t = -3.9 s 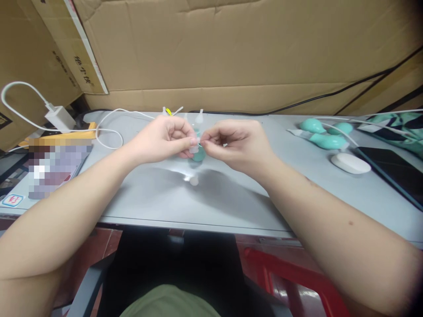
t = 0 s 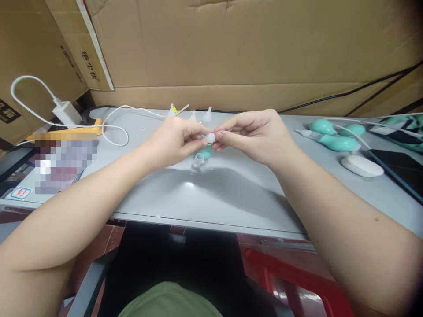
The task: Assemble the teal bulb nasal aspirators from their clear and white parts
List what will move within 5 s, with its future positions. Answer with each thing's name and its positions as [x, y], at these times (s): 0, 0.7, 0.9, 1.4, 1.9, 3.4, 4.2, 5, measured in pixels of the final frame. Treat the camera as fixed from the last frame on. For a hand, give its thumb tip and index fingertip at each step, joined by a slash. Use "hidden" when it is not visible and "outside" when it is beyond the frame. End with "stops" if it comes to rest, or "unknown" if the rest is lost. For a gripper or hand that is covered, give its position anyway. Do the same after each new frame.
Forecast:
white nozzle tip: [210, 138] [211, 128] [212, 126] [211, 128] [211, 130] [196, 173] stops
teal bulb: [200, 136] [200, 136] [200, 136] [200, 136] [200, 136] [200, 136] [205, 134] [187, 132]
clear plastic collar: [204, 126] [204, 126] [204, 126] [204, 126] [204, 126] [204, 126] [212, 121] [202, 121]
white nozzle tip: [208, 115] [208, 115] [208, 115] [208, 115] [208, 115] [208, 115] [219, 113] [217, 114]
left hand: [209, 142]/[211, 142] [221, 131]/[209, 135] [221, 131]/[211, 132] [212, 133]/[207, 135] [213, 135]/[211, 138] [192, 123]/[189, 113] [188, 126]/[188, 122] [200, 133]/[199, 132]
right hand: [204, 138]/[213, 137] [207, 126]/[216, 129] [209, 124]/[220, 126] [204, 125]/[213, 125] [204, 130]/[221, 128] [213, 126]/[216, 119] [211, 121]/[212, 122] [197, 116]/[203, 120]

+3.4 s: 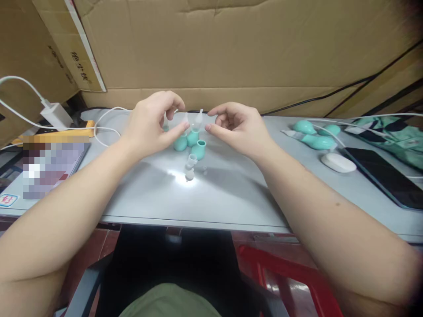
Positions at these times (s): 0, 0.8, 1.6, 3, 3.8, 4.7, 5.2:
teal bulb: [192, 137] [198, 135] [180, 134] [177, 148] [174, 153] stops
clear plastic collar: [196, 127] [205, 123] [194, 123] [186, 140] [182, 130] [175, 133] [177, 136]
white nozzle tip: [199, 118] [211, 115] [207, 117] [198, 134] [193, 129] [185, 159] [182, 171]
left hand: [185, 125]/[182, 115] [181, 128]/[181, 124] [193, 135]/[192, 134] [178, 147]/[170, 149] [188, 137]/[184, 137] [176, 138]/[178, 136] [179, 141]/[181, 139]
right hand: [205, 128]/[208, 120] [203, 123]/[205, 124] [189, 119]/[195, 122] [184, 140]/[188, 139] [180, 130]/[188, 133] [173, 168]/[178, 168] [191, 136]/[188, 143]

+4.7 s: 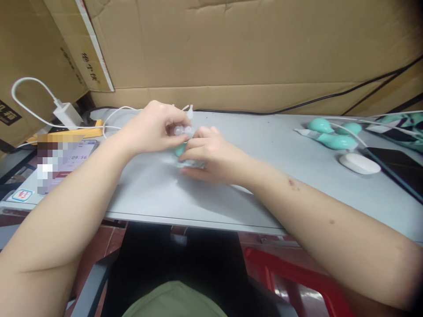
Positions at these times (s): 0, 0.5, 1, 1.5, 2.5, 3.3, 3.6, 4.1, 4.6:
clear plastic collar: [182, 131] [185, 135] [188, 133] [190, 132] [191, 134] [192, 133] [193, 133] [191, 134] [192, 136]
white nozzle tip: [194, 157] [190, 170] stops
left hand: [184, 137]/[186, 135] [187, 139]/[189, 138] [190, 142]/[189, 141] [196, 141]/[188, 142] [203, 142]/[191, 144] [204, 146]/[190, 145] [202, 145]/[189, 146] [198, 145]/[189, 146] [200, 148]/[190, 149]
right hand: [181, 168]/[185, 167] [199, 135]/[197, 142] [198, 134]/[200, 142] [198, 134]/[205, 141] [200, 135]/[203, 144] [203, 136]/[206, 143] [202, 137]/[207, 142] [201, 139]/[204, 143] [202, 141]/[205, 149]

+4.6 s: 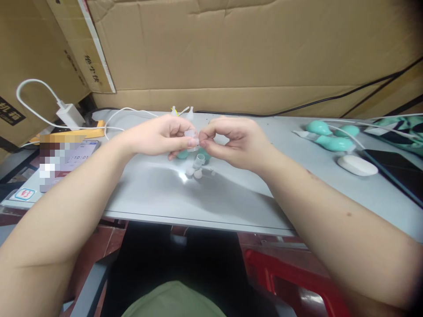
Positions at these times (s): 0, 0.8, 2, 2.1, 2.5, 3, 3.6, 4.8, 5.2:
clear plastic collar: [192, 137] [191, 139] [175, 138] [174, 141] [172, 155] [177, 159] hidden [179, 161] [179, 161]
white nozzle tip: [190, 172] [190, 172] [190, 172] [190, 172] [190, 172] [193, 160] [197, 144] [197, 128] [196, 127]
left hand: [200, 149]/[190, 150] [197, 151]/[186, 153] [176, 150]/[176, 145] [174, 150]/[177, 152] [165, 160]/[168, 158] [169, 160]/[170, 163] [186, 161]/[184, 147] [194, 131]/[177, 139] [193, 131]/[181, 138]
right hand: [202, 142]/[205, 149] [198, 147]/[203, 149] [198, 155]/[201, 161] [196, 156]/[198, 164] [196, 161]/[197, 169] [191, 170]/[191, 174] [193, 148]/[196, 146] [196, 131]/[204, 130] [193, 131]/[203, 129]

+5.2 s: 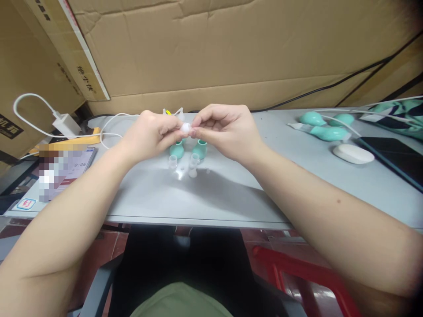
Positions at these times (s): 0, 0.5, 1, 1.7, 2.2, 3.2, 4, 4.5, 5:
white nozzle tip: [186, 129] [186, 124] [186, 127] [187, 125] [168, 170] [172, 175] stops
teal bulb: [179, 134] [179, 134] [179, 134] [179, 134] [179, 134] [181, 136] [168, 131] [161, 138] [155, 137]
clear plastic collar: [180, 125] [180, 125] [180, 125] [180, 125] [180, 125] [183, 124] [181, 125] [176, 127] [183, 117]
white nozzle tip: [181, 114] [181, 114] [181, 114] [181, 114] [181, 114] [186, 116] [194, 121] [192, 121] [194, 109]
left hand: [183, 132]/[173, 139] [184, 128]/[180, 133] [185, 131]/[178, 139] [184, 128]/[184, 137] [157, 167]/[160, 173] [170, 123]/[170, 122] [181, 133]/[174, 139] [183, 140]/[178, 147] [174, 143]/[166, 145]
right hand: [182, 132]/[193, 130] [181, 122]/[190, 124] [183, 122]/[191, 122] [192, 122]/[194, 122] [189, 167]/[189, 178] [177, 123]/[186, 123] [168, 127]/[181, 127] [174, 123]/[183, 130] [187, 101]/[192, 115]

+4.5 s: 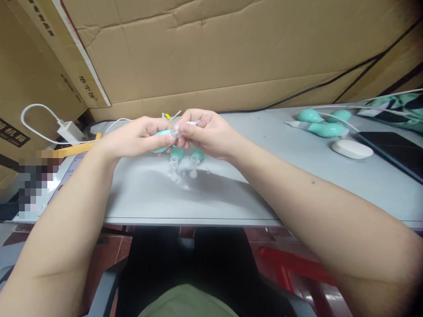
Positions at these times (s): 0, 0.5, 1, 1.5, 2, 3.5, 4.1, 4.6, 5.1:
teal bulb: [161, 141] [156, 140] [159, 152] stops
clear plastic collar: [175, 130] [181, 120] [172, 137] [159, 131] [159, 131] [157, 134] [158, 139] stops
white nozzle tip: [190, 124] [192, 113] [186, 130] [169, 126] [174, 126] [157, 176] stops
left hand: [182, 142]/[178, 149] [174, 145]/[166, 148] [162, 153]/[160, 147] [166, 135]/[169, 122] [162, 145]/[168, 128] [165, 146]/[158, 139] [169, 144]/[159, 143] [173, 143]/[160, 143] [169, 138]/[160, 140]
right hand: [173, 126]/[183, 132] [184, 106]/[190, 118] [166, 137]/[175, 138] [156, 136]/[164, 130] [164, 125]/[172, 127] [164, 135]/[163, 141] [163, 137]/[166, 141] [166, 136]/[172, 141] [170, 134]/[170, 140]

